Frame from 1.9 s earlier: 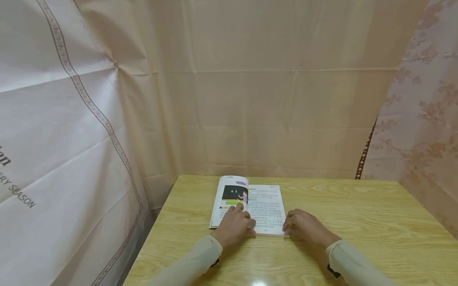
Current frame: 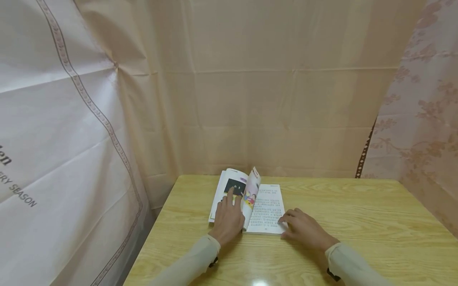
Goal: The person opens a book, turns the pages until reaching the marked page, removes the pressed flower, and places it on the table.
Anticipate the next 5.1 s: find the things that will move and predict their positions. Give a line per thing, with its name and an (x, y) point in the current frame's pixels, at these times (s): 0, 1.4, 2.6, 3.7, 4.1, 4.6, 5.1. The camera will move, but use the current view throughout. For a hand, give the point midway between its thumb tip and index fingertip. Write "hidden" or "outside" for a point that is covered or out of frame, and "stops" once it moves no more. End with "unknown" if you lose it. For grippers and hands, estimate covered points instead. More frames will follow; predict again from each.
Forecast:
left hand: (241, 203) (253, 222) (248, 207) (247, 215) stops
right hand: (281, 230) (285, 228) (284, 218) (282, 228) (279, 225) (272, 220) (265, 218)

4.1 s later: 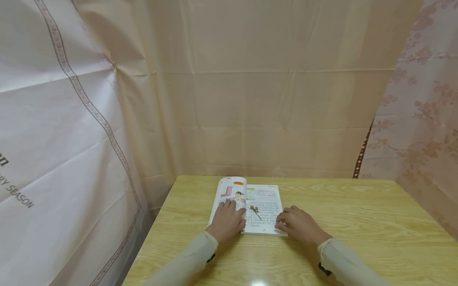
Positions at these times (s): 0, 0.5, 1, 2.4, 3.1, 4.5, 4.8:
pressed flower sprig: (255, 211) (255, 211) (255, 211) (254, 209) (257, 204) (270, 201) (272, 200)
right hand: (277, 226) (271, 220) (264, 218) (263, 216) (269, 212) (280, 210) (282, 209)

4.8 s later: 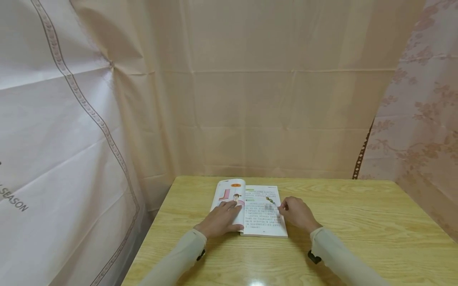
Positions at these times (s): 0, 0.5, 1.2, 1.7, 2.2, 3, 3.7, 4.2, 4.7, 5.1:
pressed flower sprig: (272, 201) (275, 201) (283, 202) (288, 203) (293, 205) (304, 210) stops
right hand: (282, 210) (286, 210) (293, 212) (297, 213) (303, 215) (314, 220) (315, 223) (309, 219) (286, 228) (284, 233)

